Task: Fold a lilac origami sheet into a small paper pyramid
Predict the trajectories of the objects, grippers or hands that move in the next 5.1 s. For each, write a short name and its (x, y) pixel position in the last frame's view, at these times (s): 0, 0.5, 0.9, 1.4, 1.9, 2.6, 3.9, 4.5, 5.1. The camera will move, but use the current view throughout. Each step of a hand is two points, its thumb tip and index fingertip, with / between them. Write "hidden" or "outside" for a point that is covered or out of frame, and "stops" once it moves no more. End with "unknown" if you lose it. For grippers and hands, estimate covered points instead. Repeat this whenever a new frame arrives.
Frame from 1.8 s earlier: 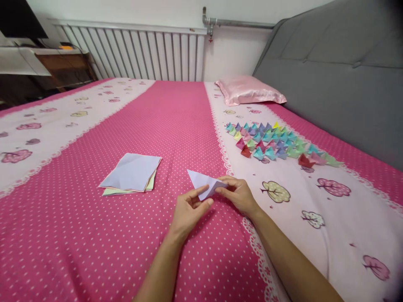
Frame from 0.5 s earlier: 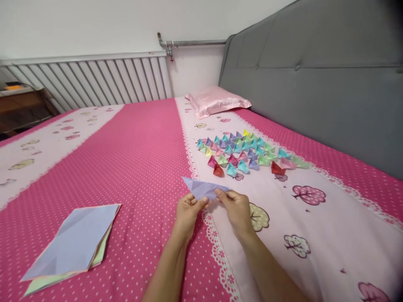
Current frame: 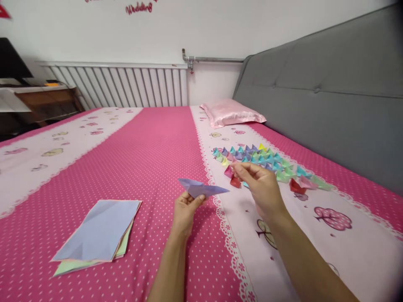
lilac folded origami paper: (202, 189) (219, 205) (220, 207) (219, 202) (214, 195) (207, 203) stops
left hand: (205, 195)/(203, 190) (216, 204)/(220, 204) (217, 205)/(222, 203) (216, 202)/(218, 202) unknown
right hand: (235, 168)/(230, 167) (221, 194)/(212, 183) (219, 199)/(211, 186) (218, 202)/(209, 188) (217, 196)/(209, 184) (217, 198)/(203, 193) (207, 213)/(202, 195) (217, 204)/(209, 200) (219, 205)/(206, 199)

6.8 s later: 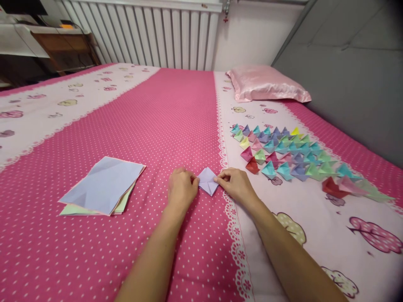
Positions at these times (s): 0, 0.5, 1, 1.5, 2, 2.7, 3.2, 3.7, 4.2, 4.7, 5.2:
lilac folded origami paper: (208, 181) (209, 181) (209, 181) (208, 181) (207, 179) (210, 168) (209, 168) (212, 168) (210, 168) (209, 166) (204, 168)
left hand: (197, 178)/(196, 182) (200, 180)/(204, 179) (198, 182)/(204, 178) (191, 183)/(198, 177) (190, 184)/(201, 178) (210, 172)/(210, 177) (210, 172)/(211, 175) (213, 179)/(216, 175) (208, 169)/(212, 174) (197, 162)/(203, 166) (208, 172)/(207, 172)
right hand: (215, 178)/(217, 182) (212, 178)/(210, 174) (220, 180)/(211, 174) (225, 185)/(210, 174) (221, 177)/(210, 173) (213, 173)/(217, 154) (218, 176)/(210, 170) (211, 173)/(214, 171) (215, 170)/(220, 150) (224, 164)/(221, 151) (218, 170)/(211, 164)

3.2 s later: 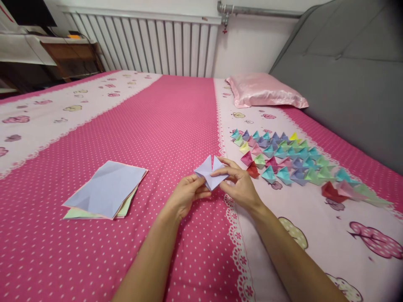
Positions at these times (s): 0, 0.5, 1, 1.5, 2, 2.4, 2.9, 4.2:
lilac folded origami paper: (211, 172) (214, 172) (212, 172) (210, 170) (206, 172) (205, 172) (204, 174) (200, 175)
left hand: (212, 176)/(213, 180) (215, 183)/(218, 179) (210, 174)/(213, 178) (199, 166)/(204, 170) (210, 177)/(208, 176) (211, 178)/(209, 173) (212, 178)/(209, 175) (208, 175)/(205, 176)
right hand: (219, 180)/(212, 174) (213, 178)/(216, 175) (216, 175)/(221, 155) (225, 169)/(222, 156) (219, 174)/(213, 168) (216, 178)/(211, 167) (215, 177)/(211, 171) (218, 176)/(214, 180)

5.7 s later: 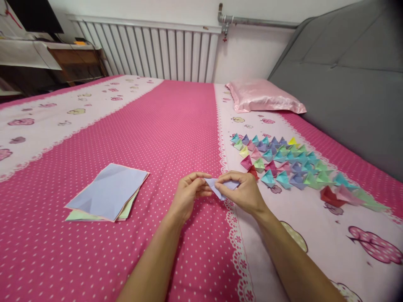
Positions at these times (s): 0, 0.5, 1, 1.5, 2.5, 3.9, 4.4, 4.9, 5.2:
lilac folded origami paper: (219, 187) (222, 182) (220, 184) (219, 177) (210, 180) (218, 183) (207, 174) (210, 174) (219, 181)
left hand: (208, 179)/(211, 177) (216, 183)/(214, 182) (210, 180)/(212, 179) (219, 184)/(216, 178) (207, 176)/(210, 175) (223, 185)/(226, 189) (207, 180)/(209, 174) (214, 179)/(216, 173) (225, 187)/(227, 185)
right hand: (219, 184)/(216, 184) (216, 184)/(219, 175) (220, 180)/(219, 180) (220, 175)/(219, 173) (215, 183)/(211, 172) (225, 181)/(214, 174) (208, 191)/(202, 170) (215, 179)/(217, 156) (216, 179)/(216, 177)

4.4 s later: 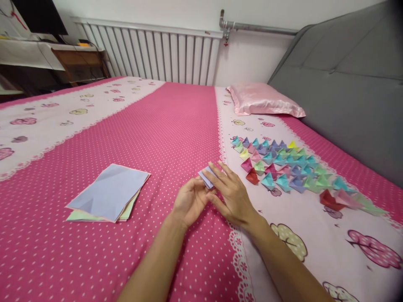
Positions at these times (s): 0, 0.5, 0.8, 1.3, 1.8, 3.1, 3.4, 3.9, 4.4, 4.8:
lilac folded origami paper: (208, 176) (212, 175) (221, 183) (222, 185) (222, 188) (212, 183) (212, 183) (212, 183) (216, 182) (218, 183)
left hand: (209, 182)/(211, 175) (216, 181)/(217, 175) (226, 189)/(228, 187) (231, 197)/(230, 200) (233, 201)/(231, 207) (209, 178)/(214, 183) (210, 178)/(214, 183) (208, 179)/(212, 182) (213, 181)/(219, 184) (222, 192)/(228, 190)
right hand: (209, 193)/(203, 172) (217, 181)/(219, 158) (218, 181)/(217, 179) (220, 177)/(220, 183) (223, 175)/(222, 184) (219, 196)/(211, 181) (216, 198)/(209, 185) (215, 190)/(208, 183) (220, 185)/(213, 182) (218, 184)/(216, 184)

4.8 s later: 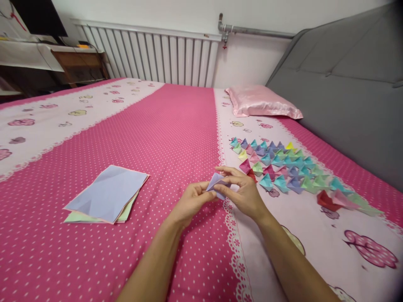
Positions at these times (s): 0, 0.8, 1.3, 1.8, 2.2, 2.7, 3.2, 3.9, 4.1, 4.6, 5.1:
lilac folded origami paper: (217, 185) (216, 184) (220, 191) (217, 188) (211, 176) (215, 180) (216, 180) (214, 177) (212, 180) (213, 184) (212, 188)
left hand: (220, 193)/(226, 191) (218, 183)/(216, 194) (218, 184)/(220, 196) (219, 184)/(216, 190) (214, 182)/(213, 182) (212, 183)/(212, 184) (217, 187)/(214, 180) (214, 180)/(207, 166) (217, 185)/(214, 181) (217, 186)/(217, 188) (207, 176)/(213, 189)
right hand: (217, 185)/(214, 185) (219, 180)/(218, 174) (220, 179)/(221, 183) (219, 180)/(225, 184) (217, 180)/(218, 182) (219, 181)/(219, 180) (220, 183)/(222, 180) (219, 179)/(221, 174) (218, 179)/(218, 170) (218, 181)/(219, 183) (216, 182)/(219, 186)

